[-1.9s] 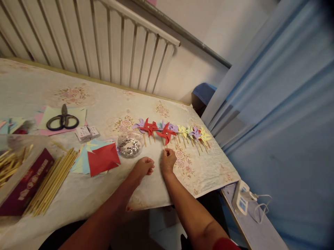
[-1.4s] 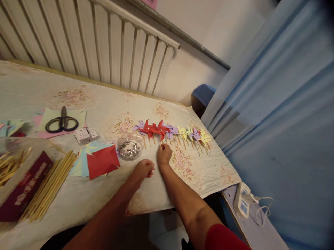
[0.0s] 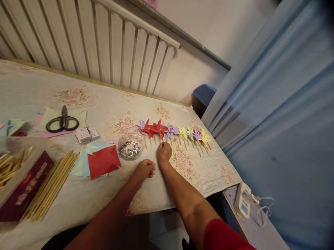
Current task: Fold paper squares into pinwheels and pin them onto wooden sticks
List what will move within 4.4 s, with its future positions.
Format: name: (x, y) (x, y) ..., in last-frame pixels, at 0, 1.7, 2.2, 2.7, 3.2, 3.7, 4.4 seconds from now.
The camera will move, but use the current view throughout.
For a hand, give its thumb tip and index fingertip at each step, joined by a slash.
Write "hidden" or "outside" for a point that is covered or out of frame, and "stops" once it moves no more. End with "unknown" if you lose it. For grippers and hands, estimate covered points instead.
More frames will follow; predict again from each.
red paper square with diagonal cuts: (103, 162) (100, 165) (103, 166) (111, 163) (154, 159) (153, 180) (152, 179)
right hand: (163, 145)/(160, 144) (105, 163)/(101, 159) (110, 154)/(109, 152) (121, 157)/(124, 159) (163, 165)/(159, 165) (166, 189)/(160, 185) (159, 200)/(158, 183)

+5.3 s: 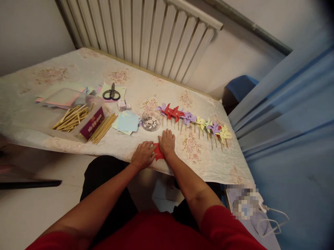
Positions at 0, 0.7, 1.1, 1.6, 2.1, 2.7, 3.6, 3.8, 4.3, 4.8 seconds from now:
red paper square with diagonal cuts: (159, 151) (159, 151) (159, 151) (159, 151) (159, 151) (159, 151) (163, 150) (163, 150) (164, 151) (166, 152)
left hand: (155, 153)/(157, 147) (156, 154)/(156, 147) (156, 153)/(156, 146) (155, 147)/(156, 142) (167, 152)/(169, 145) (168, 154)/(170, 146) (159, 157)/(160, 147) (158, 160)/(159, 153) (160, 158)/(160, 156) (158, 156)/(157, 157)
right hand: (160, 136)/(164, 131) (162, 131)/(164, 128) (168, 129)/(167, 130) (174, 154)/(173, 146) (172, 159)/(169, 151) (171, 159)/(168, 153) (171, 158)/(167, 154) (171, 158)/(168, 154) (172, 158)/(168, 154) (174, 157)/(171, 152)

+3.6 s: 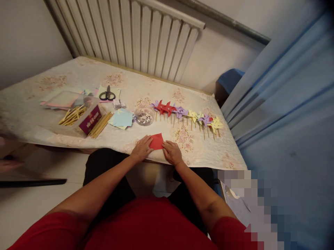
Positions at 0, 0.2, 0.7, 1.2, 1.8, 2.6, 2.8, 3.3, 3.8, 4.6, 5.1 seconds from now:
left hand: (153, 149)/(154, 140) (152, 151)/(152, 144) (153, 149)/(153, 148) (151, 147)/(152, 148) (139, 139)/(144, 137) (156, 143)/(156, 135) (155, 145)/(155, 137) (154, 145)/(155, 137) (154, 146)/(154, 137) (154, 146)/(154, 137) (151, 147)/(151, 138)
right hand: (164, 149)/(160, 146) (164, 149)/(161, 146) (165, 149)/(161, 145) (166, 147)/(163, 143) (166, 148)/(164, 143) (168, 146)/(164, 142) (165, 148)/(161, 142) (150, 152)/(151, 140) (153, 150)/(156, 139) (152, 154)/(154, 143) (152, 157)/(154, 144)

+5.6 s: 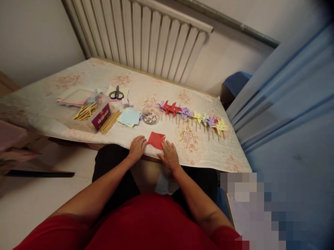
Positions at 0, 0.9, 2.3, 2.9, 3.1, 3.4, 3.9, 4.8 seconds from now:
left hand: (146, 141)/(147, 141) (147, 142)/(148, 145) (153, 154)/(157, 146) (153, 154)/(156, 146) (153, 154)/(156, 146) (155, 152)/(155, 143) (167, 145)/(167, 137) (158, 146)/(157, 136)

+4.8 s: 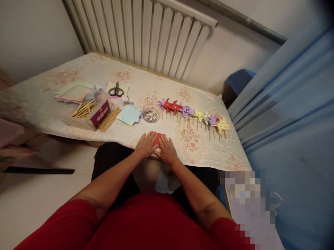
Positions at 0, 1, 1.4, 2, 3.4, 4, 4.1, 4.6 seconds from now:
red paper square with diagonal cuts: (158, 140) (158, 140) (158, 140) (158, 140) (158, 134) (155, 116) (154, 114) (150, 117)
left hand: (158, 144)/(158, 135) (157, 144)/(158, 136) (157, 144)/(158, 135) (157, 145)/(157, 136) (155, 134)/(153, 135) (161, 126)/(159, 126) stops
right hand: (153, 152)/(159, 138) (154, 152)/(157, 139) (161, 154)/(164, 143) (155, 149)/(159, 137) (169, 142)/(169, 138) (169, 142)/(169, 137) (169, 142)/(169, 137) (168, 130)/(168, 132)

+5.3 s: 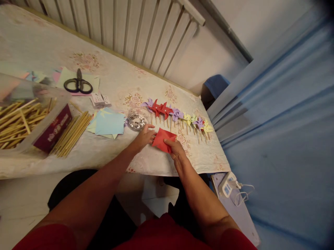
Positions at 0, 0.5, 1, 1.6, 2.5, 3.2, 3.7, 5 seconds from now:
left hand: (156, 131)/(154, 128) (156, 141)/(162, 139) (161, 138)/(159, 139) (158, 132)/(156, 136) (160, 138)/(157, 139) (159, 139)/(156, 140) (160, 139)/(156, 141) (157, 140)/(155, 141)

